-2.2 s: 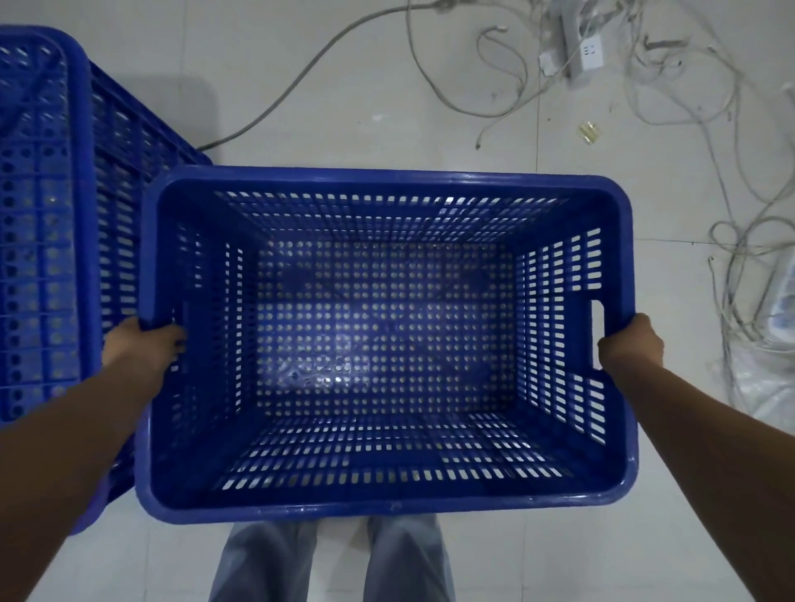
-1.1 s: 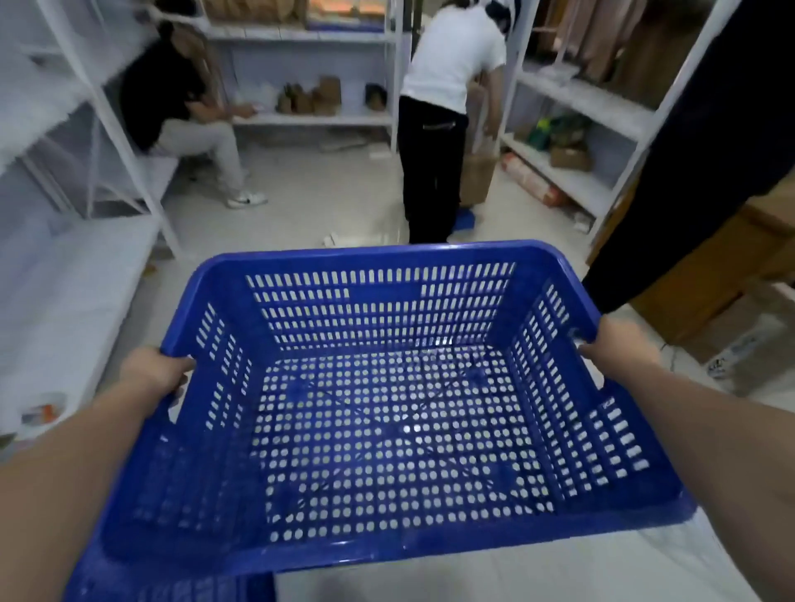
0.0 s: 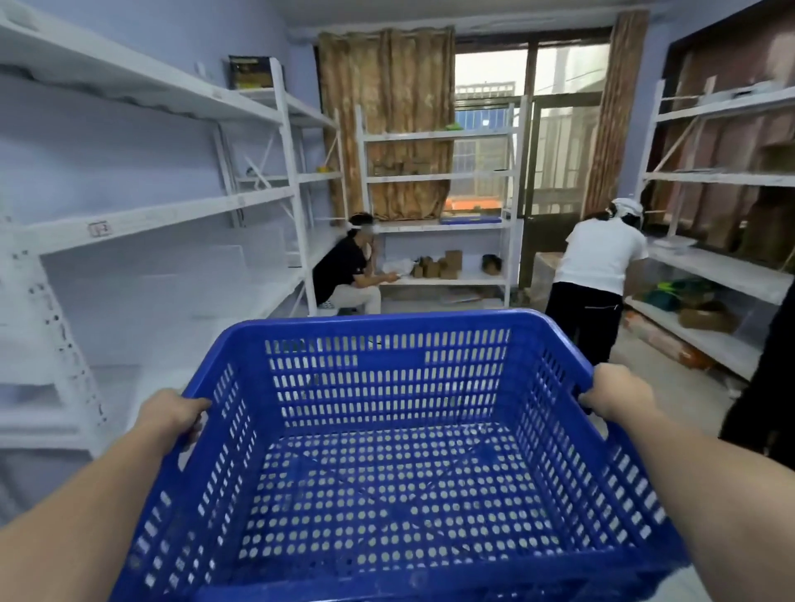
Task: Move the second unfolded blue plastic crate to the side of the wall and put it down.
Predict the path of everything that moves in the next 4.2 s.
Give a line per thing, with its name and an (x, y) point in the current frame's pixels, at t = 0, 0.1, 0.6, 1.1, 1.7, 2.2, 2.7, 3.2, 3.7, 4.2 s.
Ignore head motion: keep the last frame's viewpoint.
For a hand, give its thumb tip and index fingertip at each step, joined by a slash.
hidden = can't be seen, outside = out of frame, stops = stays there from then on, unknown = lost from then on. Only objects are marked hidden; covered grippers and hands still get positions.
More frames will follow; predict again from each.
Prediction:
blue perforated plastic crate: (395, 472) (391, 471) (388, 504) outside hidden hidden hidden hidden hidden hidden
left hand: (203, 406)/(195, 424) (186, 420)/(178, 440) (27, 557)/(16, 596) unknown
right hand: (583, 402)/(593, 401) (566, 400)/(576, 401) (481, 380)/(492, 376) (330, 432)/(339, 426) outside outside outside outside outside outside

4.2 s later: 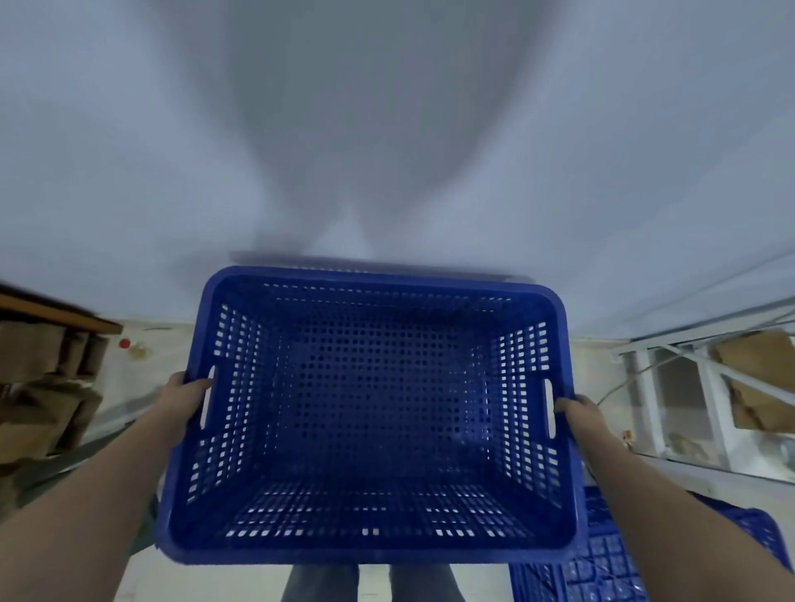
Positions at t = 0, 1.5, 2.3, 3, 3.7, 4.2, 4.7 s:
blue perforated plastic crate: (379, 416) (390, 410) (391, 407) (568, 494) stops
left hand: (210, 381)/(195, 380) (209, 383)/(205, 363) (208, 382)/(205, 362) (252, 365)/(255, 356) (362, 145)/(346, 54) outside unknown
right hand: (555, 411)/(556, 405) (552, 408)/(555, 384) (552, 406)/(558, 391) (528, 424)/(519, 404) (664, 291)/(666, 193) outside unknown

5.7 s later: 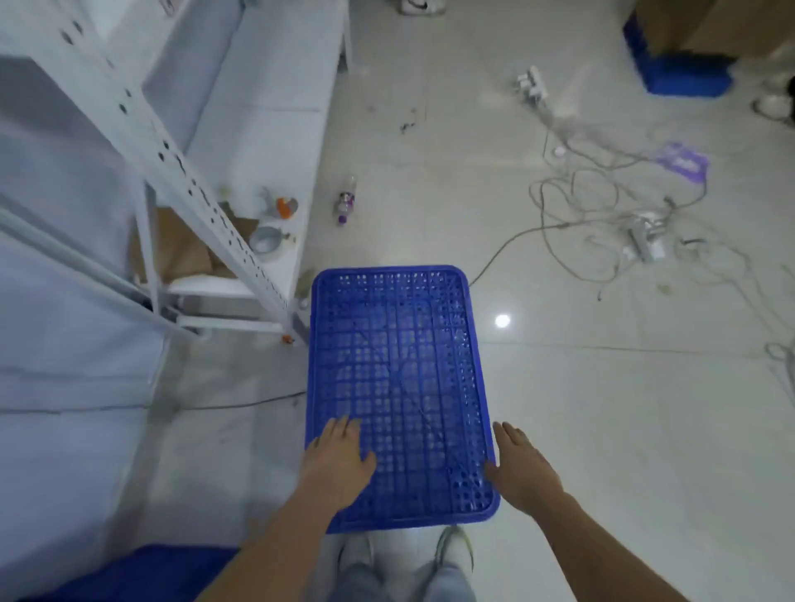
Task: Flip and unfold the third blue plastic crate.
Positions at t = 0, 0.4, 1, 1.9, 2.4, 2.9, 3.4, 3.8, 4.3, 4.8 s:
blue perforated plastic crate: (397, 391) (397, 391) (417, 388) (457, 387) (457, 385) (451, 380) (468, 387) (479, 393) (491, 397) (485, 393)
left hand: (373, 445)/(353, 409) (389, 459)/(368, 429) (388, 433)/(369, 416) (398, 411)/(384, 407) (410, 400)/(423, 407) (395, 403)/(381, 395) (435, 421)/(398, 391) (420, 426)/(388, 394) (415, 433)/(395, 414) (435, 412)/(425, 399)
right hand: (485, 456)/(495, 416) (485, 442)/(500, 430) (474, 402)/(478, 402) (440, 401)/(455, 406) (413, 415)/(423, 417) (404, 415)/(410, 407) (520, 398)/(529, 413) (510, 417)/(512, 419) (499, 420)/(507, 422) (423, 431)/(424, 426)

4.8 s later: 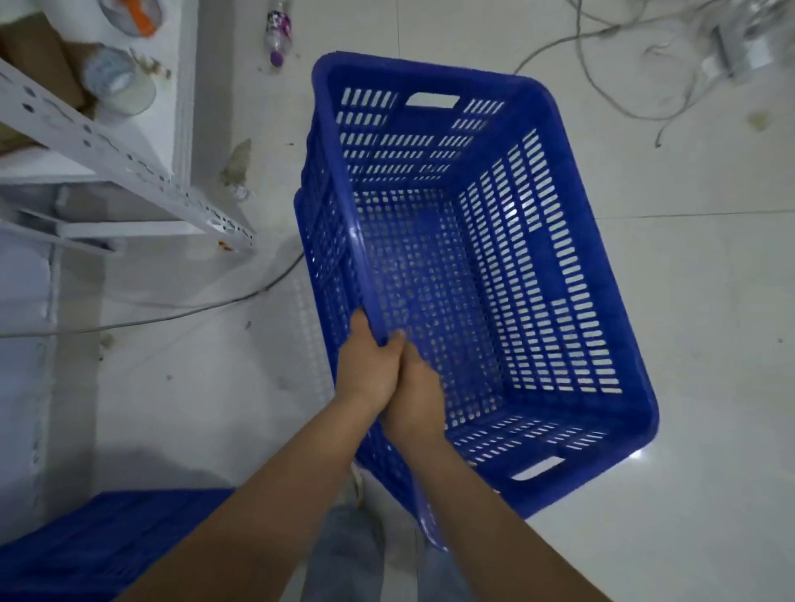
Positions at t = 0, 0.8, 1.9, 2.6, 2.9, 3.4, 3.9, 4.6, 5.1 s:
blue perforated plastic crate: (466, 292) (419, 299) (459, 338) (450, 333) (431, 345) (407, 347) (404, 352) (400, 348) (410, 412)
left hand: (400, 330)/(385, 310) (301, 343)/(279, 297) (367, 412)/(365, 396) (412, 462)/(417, 440) (428, 481)/(424, 456) (404, 489)/(401, 470) (245, 364)/(210, 353) (238, 348)/(233, 355) (167, 382)/(150, 400)
right hand: (382, 362)/(386, 352) (312, 450)/(329, 412) (449, 505)/(444, 466) (533, 504)/(509, 475) (549, 489)/(518, 466) (523, 482)/(496, 462) (574, 370)/(574, 363) (577, 362)/(589, 358) (663, 366)/(686, 376)

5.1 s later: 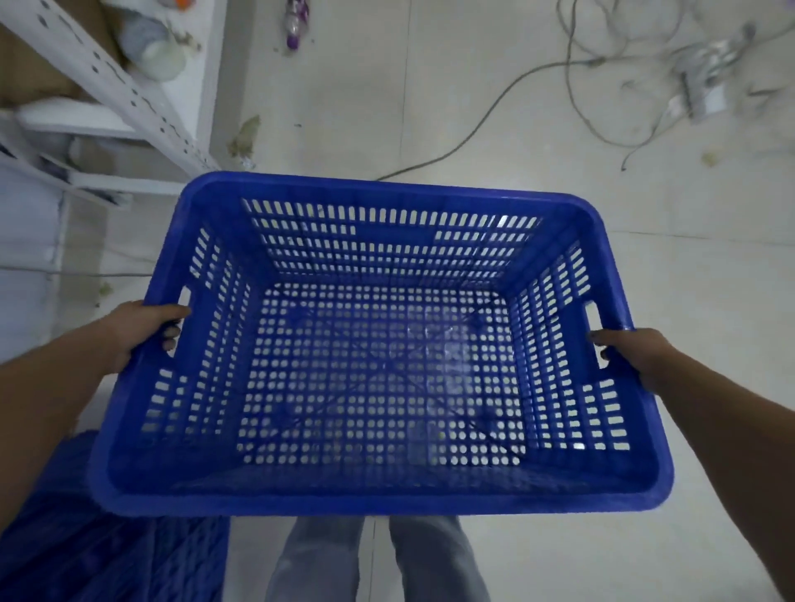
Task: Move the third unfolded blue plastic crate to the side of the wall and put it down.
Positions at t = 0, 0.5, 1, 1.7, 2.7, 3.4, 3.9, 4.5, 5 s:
blue perforated plastic crate: (388, 354) (458, 355) hidden hidden hidden hidden hidden hidden hidden
left hand: (191, 311)/(179, 323) outside unknown
right hand: (584, 338)/(601, 347) outside unknown

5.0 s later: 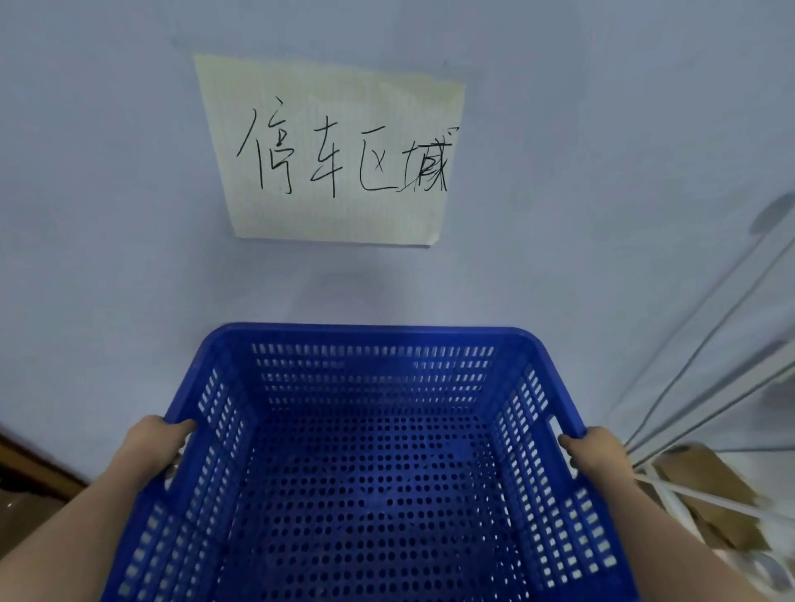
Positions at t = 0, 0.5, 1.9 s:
left hand: (189, 427)/(178, 448) (179, 444)/(166, 465) (184, 430)/(176, 453)
right hand: (562, 439)/(571, 453) (564, 455)/(575, 468) (564, 447)/(574, 461)

